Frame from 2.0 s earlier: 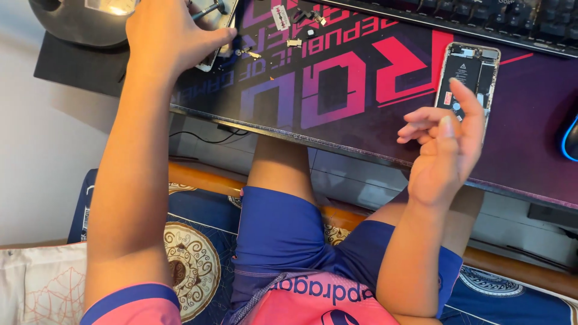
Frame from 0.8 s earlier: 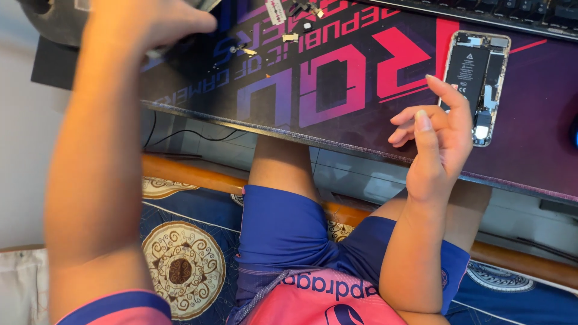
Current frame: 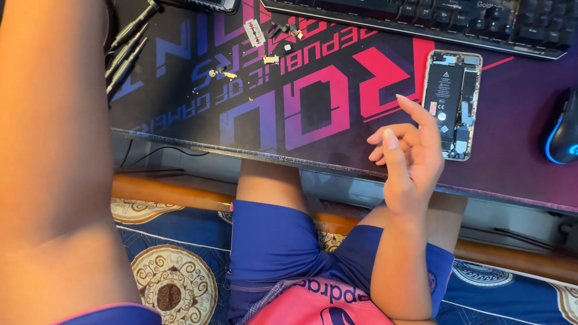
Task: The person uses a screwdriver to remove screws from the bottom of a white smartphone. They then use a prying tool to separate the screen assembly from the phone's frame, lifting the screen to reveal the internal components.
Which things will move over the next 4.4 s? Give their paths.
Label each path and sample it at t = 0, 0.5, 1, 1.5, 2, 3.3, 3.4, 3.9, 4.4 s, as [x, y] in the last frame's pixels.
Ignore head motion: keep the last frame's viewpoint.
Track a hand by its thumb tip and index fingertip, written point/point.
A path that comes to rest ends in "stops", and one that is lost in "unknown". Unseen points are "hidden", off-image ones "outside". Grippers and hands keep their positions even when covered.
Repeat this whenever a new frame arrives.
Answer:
opened white smartphone body: [452, 105] [452, 105] [452, 105] [452, 105] [452, 105] [429, 130] [413, 135] [412, 135] [414, 139]
black phone battery: [443, 97] [443, 97] [443, 97] [443, 97] [443, 97] [426, 125] [412, 129] [413, 126] [410, 137]
black precision screwdriver: hidden [132, 19] [164, 38] [183, 49] [185, 52] [260, 177] [264, 185] [394, 133] [422, 118]
right hand: [391, 133]/[400, 101] [390, 198]/[364, 170] [372, 205]/[359, 200] [352, 207]/[344, 204] [379, 207]/[376, 195] [423, 161]/[478, 131] [414, 167]/[460, 139] [393, 176]/[445, 132] [390, 183]/[443, 134]

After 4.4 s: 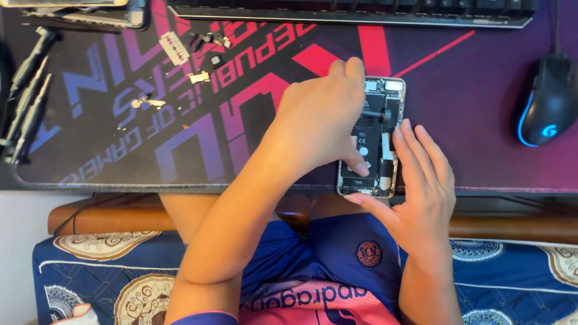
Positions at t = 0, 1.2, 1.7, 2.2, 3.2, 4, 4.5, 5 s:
black phone battery: [367, 135] [89, 62] [97, 63] stops
black precision screwdriver: [375, 115] hidden [48, 134] [28, 133] [51, 116] stops
black precision screwdriver with cross-marked cap: [24, 104] [24, 104] [24, 104] [24, 104] [24, 104] [24, 104] [24, 104] outside
left hand: [361, 180]/[350, 93] outside [46, 159]/[34, 141] [12, 153]/[24, 138] [24, 116]/[18, 104] [33, 100]/[13, 128] [29, 132]/[24, 132] outside
right hand: [350, 193]/[397, 132] [358, 189]/[397, 135] [365, 190]/[390, 129] [385, 158]/[407, 107] [386, 150]/[404, 104] [380, 147]/[404, 103] [354, 136]/[377, 69] [345, 144]/[371, 84]

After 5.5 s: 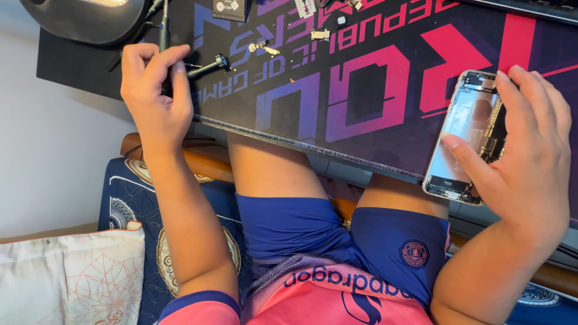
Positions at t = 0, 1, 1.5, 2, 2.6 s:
opened white smartphone body: [468, 135] [467, 135] [463, 137] [455, 167] [458, 163]
black precision screwdriver with cross-marked cap: [164, 38] [189, 21] [172, 49] [348, 148] [374, 151]
left hand: [174, 62]/[186, 50] [238, 81]/[212, 37] [197, 28]/[198, 43] [382, 148]/[369, 130] [385, 134]/[386, 111]
right hand: [452, 135]/[502, 79] [462, 131]/[502, 76] [465, 127]/[499, 77] [443, 152]/[481, 110] [443, 148]/[483, 106]

